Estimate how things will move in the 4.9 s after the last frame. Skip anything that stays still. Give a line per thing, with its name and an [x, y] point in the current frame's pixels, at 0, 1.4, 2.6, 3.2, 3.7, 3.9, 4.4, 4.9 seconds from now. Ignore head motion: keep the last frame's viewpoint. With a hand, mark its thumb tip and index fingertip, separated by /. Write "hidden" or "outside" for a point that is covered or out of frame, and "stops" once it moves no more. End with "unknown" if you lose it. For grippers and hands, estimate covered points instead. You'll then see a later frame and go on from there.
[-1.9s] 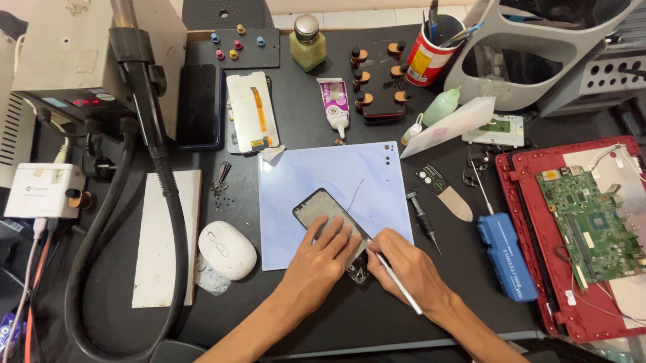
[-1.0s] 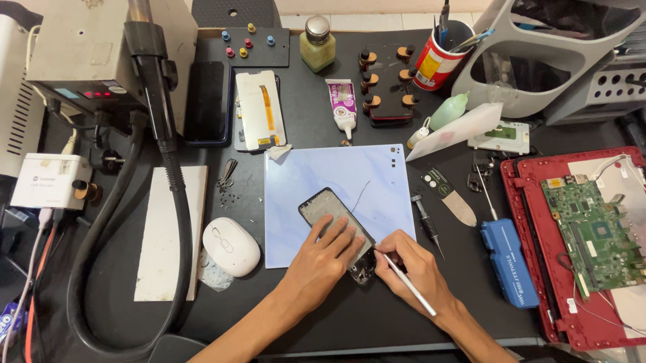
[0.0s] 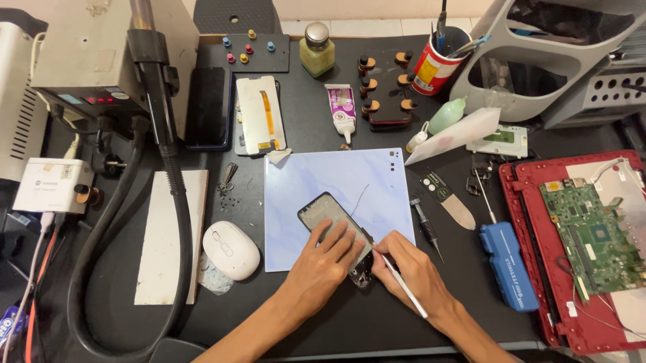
black phone frame with gray metal plate: [338, 237] [348, 239] [358, 245] [367, 242] [402, 233] [403, 231] stops
silver-white precision knife: [402, 282] [416, 258] [406, 251] [408, 250] [451, 242] [448, 244] [449, 240] [456, 241]
left hand: [343, 263]/[358, 236] [345, 266]/[366, 239] [358, 269]/[349, 186] [371, 265]/[358, 186] [402, 246]/[392, 179] [402, 241]/[392, 177] [401, 240]/[391, 174] [401, 242]/[392, 171]
right hand: [375, 259]/[380, 249] [391, 238]/[384, 230] [374, 234]/[377, 233] [385, 238]/[391, 231] [432, 223]/[440, 223] [429, 217]/[435, 225] [418, 221]/[417, 226] [423, 227]/[418, 223]

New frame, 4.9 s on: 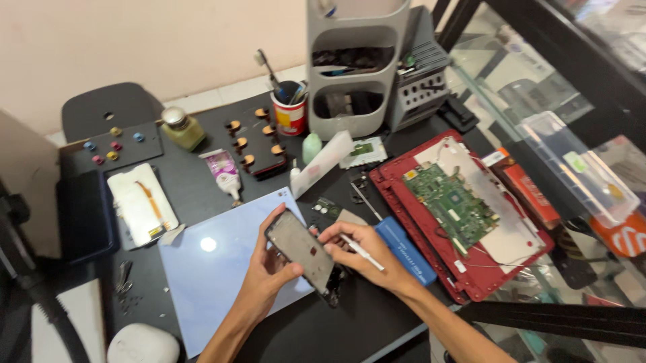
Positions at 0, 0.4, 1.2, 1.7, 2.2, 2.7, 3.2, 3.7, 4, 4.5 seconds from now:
black phone frame with gray metal plate: [304, 255] [304, 255] [309, 259] [305, 272] [279, 281] [255, 306] [249, 304] stops
silver-white precision knife: [357, 248] [379, 242] [365, 269] [373, 247] [361, 273] [321, 290] [318, 310] [320, 310] [321, 312] [325, 314]
left hand: [304, 268]/[283, 208] [279, 251]/[283, 204] [312, 284]/[290, 202] [270, 271]/[290, 200] [264, 297]/[251, 224] [247, 323]/[261, 291] [242, 326]/[254, 289] stops
right hand: [326, 247]/[323, 245] [342, 232]/[340, 232] [338, 253]/[342, 246] [344, 231]/[355, 239] [323, 272]/[341, 270] [294, 294]/[309, 291] [292, 305]/[295, 297] [293, 304]/[296, 294] [295, 305]/[298, 296] [295, 307]/[299, 298]

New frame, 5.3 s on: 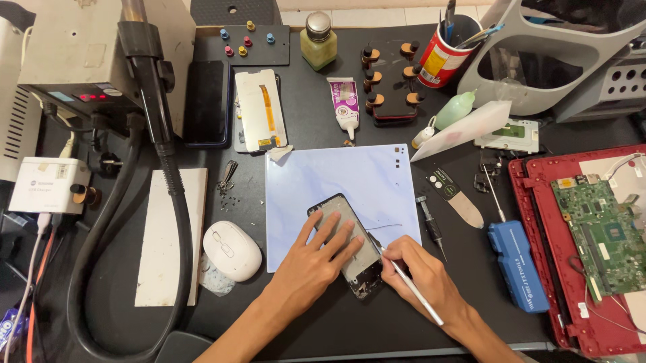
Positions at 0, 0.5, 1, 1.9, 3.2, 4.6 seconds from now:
silver-white precision knife: [410, 283] [401, 270] [414, 290] [405, 281] [407, 281] [416, 305]
right hand: [384, 265]/[391, 256] [378, 252]/[381, 241] [387, 267]/[394, 259] [382, 263]/[388, 254] [382, 262]/[385, 250] [386, 276]/[392, 269]

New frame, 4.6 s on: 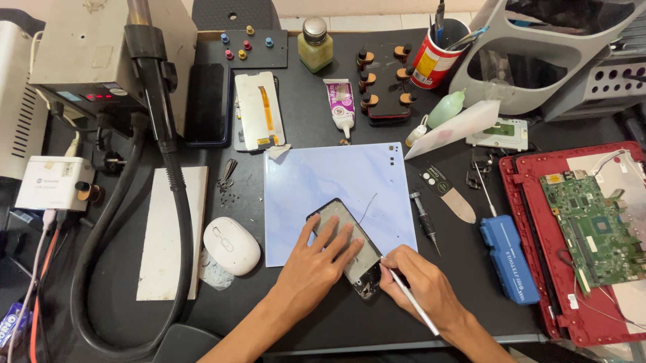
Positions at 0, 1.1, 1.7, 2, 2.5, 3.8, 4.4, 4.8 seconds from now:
silver-white precision knife: [412, 298] [414, 301] [399, 286] [405, 290] [408, 294] [403, 285] stops
right hand: [382, 272]/[388, 264] [384, 274]/[392, 268] [375, 260]/[379, 252] [381, 266]/[387, 258] [380, 268]/[387, 262] [375, 259]/[380, 251] stops

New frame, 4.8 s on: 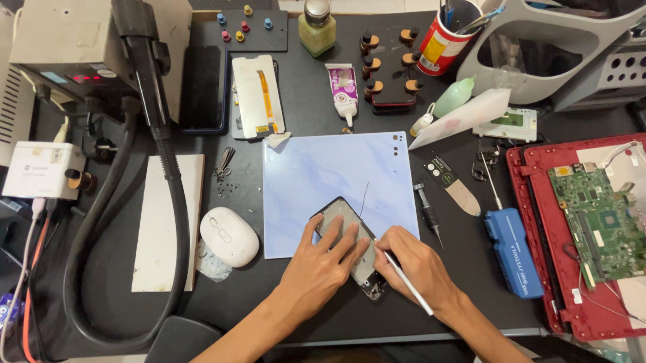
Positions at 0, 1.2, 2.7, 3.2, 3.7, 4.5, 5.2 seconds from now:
silver-white precision knife: [406, 280] [407, 280] [404, 274] [399, 268] [393, 261] [401, 269] [397, 265]
right hand: [377, 251]/[383, 244] [377, 252]/[383, 246] [373, 247]/[380, 241] [371, 245]/[378, 237] stops

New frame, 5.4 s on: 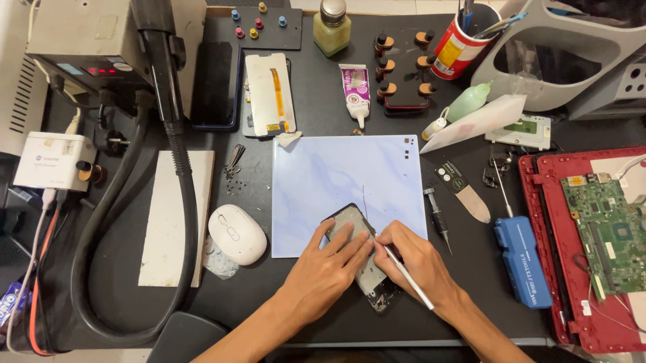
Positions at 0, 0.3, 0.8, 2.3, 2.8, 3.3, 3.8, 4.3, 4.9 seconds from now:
silver-white precision knife: [407, 274] [405, 273] [397, 263] [404, 275] [405, 274] [401, 270] [402, 274] [396, 267] [398, 265]

